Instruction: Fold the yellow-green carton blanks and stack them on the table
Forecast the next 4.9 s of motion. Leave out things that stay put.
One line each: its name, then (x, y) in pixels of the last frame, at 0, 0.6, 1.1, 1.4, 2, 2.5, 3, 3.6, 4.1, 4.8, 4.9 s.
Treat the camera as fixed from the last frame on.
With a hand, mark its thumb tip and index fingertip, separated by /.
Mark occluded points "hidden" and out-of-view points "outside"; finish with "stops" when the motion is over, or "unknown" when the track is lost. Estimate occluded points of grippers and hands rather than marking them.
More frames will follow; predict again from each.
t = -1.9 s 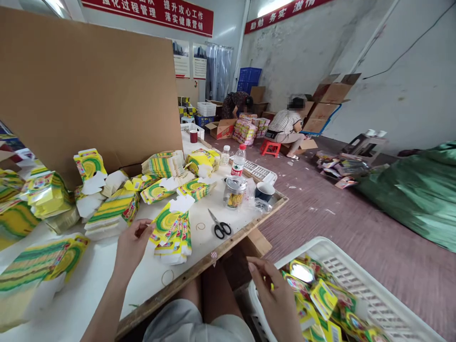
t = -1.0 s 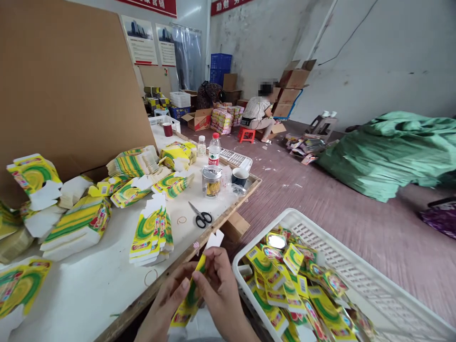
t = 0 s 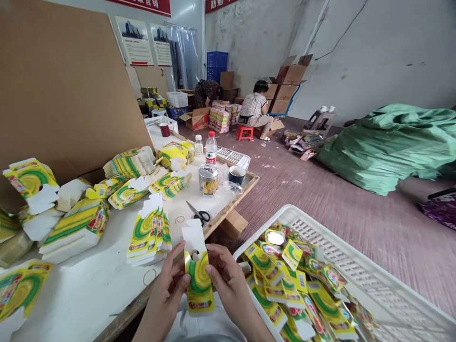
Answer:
yellow-green carton blank: (197, 276) (203, 298) (203, 286) (202, 285) (205, 287) (272, 247) (290, 262) stops
yellow-green carton blank: (144, 231) (144, 231) (144, 231) (144, 231) (144, 231) (146, 228) (136, 230) (193, 258) (185, 272) (182, 272) (181, 273)
left hand: (187, 270)/(182, 244) (195, 294)/(194, 274) (194, 278)/(195, 256) (195, 277)/(198, 253) (201, 279)/(199, 253) (155, 239)/(136, 227) (134, 243)/(116, 231) (178, 276)/(183, 252) (177, 281)/(185, 252) (179, 270)/(181, 250) (179, 272)/(181, 251)
right hand: (208, 263)/(204, 249) (208, 262)/(208, 273) (212, 259)/(207, 256) (208, 270)/(202, 251) (205, 264)/(201, 250) (246, 241)/(245, 238) (221, 246)/(217, 247) (193, 267)/(187, 267) (188, 273)/(190, 271) (188, 270)/(183, 272) (187, 271)/(182, 273)

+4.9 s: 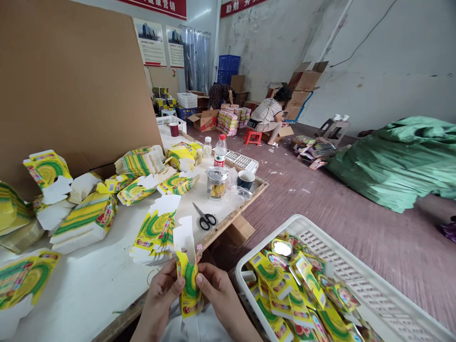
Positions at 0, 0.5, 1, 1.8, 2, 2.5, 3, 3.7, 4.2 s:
left hand: (188, 277)/(188, 254) (187, 272)/(189, 254) (186, 272)/(188, 255) (185, 271)/(189, 263) (187, 270)/(189, 266) (186, 268)/(176, 250) (188, 268)/(174, 249) (188, 270)/(177, 249) (188, 269)/(179, 251)
right hand: (196, 276)/(189, 277) (196, 270)/(189, 279) (193, 273)/(186, 280) (193, 274)/(198, 289) (194, 274)/(198, 289) (198, 271)/(197, 276) (197, 268)/(197, 273) stops

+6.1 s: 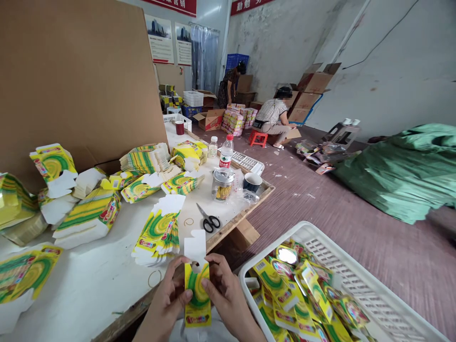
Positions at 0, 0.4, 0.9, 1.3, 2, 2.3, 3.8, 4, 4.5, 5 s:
yellow-green carton blank: (197, 290) (198, 297) (201, 305) (201, 307) (201, 305) (198, 303) (196, 298) (195, 299) (199, 305) (293, 287)
left hand: (190, 287)/(186, 259) (191, 292)/(190, 271) (195, 299)/(197, 280) (194, 298)/(196, 272) (195, 291)/(196, 267) (193, 287)/(192, 265) (191, 283)/(189, 261) (190, 284)/(189, 261) (193, 288)/(193, 268) (178, 267)/(181, 253)
right hand: (203, 277)/(204, 260) (203, 278)/(201, 261) (206, 272)/(204, 283) (205, 272)/(203, 286) (209, 272)/(202, 269) (212, 277)/(200, 265) (201, 282)/(199, 263) (202, 271)/(199, 262) (202, 274)/(204, 276) (296, 270)/(296, 269)

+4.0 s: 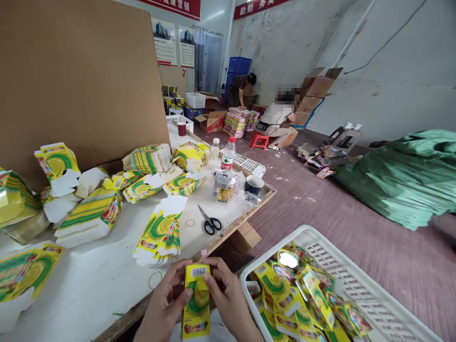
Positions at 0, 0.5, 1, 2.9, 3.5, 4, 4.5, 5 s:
yellow-green carton blank: (197, 301) (200, 307) (295, 292) hidden hidden hidden hidden hidden
yellow-green carton blank: hidden hidden hidden (155, 240) (207, 274) (196, 298) (195, 302) (194, 297)
left hand: (192, 286)/(190, 263) (195, 290)/(195, 271) (180, 268)/(183, 255) (125, 285)/(131, 270) (193, 309)/(198, 285) (185, 300)/(201, 272) (187, 314)/(202, 274) (183, 293)/(201, 273)
right hand: (204, 273)/(201, 264) (204, 277)/(205, 279) (298, 275)/(299, 273) (214, 299)/(191, 306) (214, 281)/(207, 280) (206, 291)/(208, 291) (207, 289)/(207, 289) (202, 295)/(190, 283)

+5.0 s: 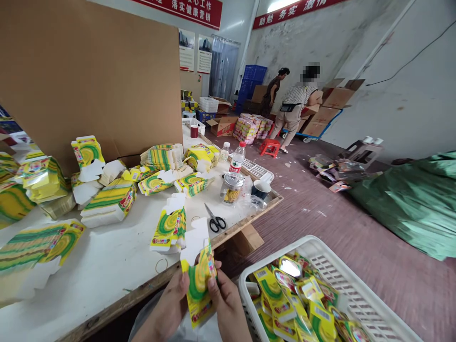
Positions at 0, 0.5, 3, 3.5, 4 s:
yellow-green carton blank: (199, 279) (201, 280) hidden hidden (294, 278)

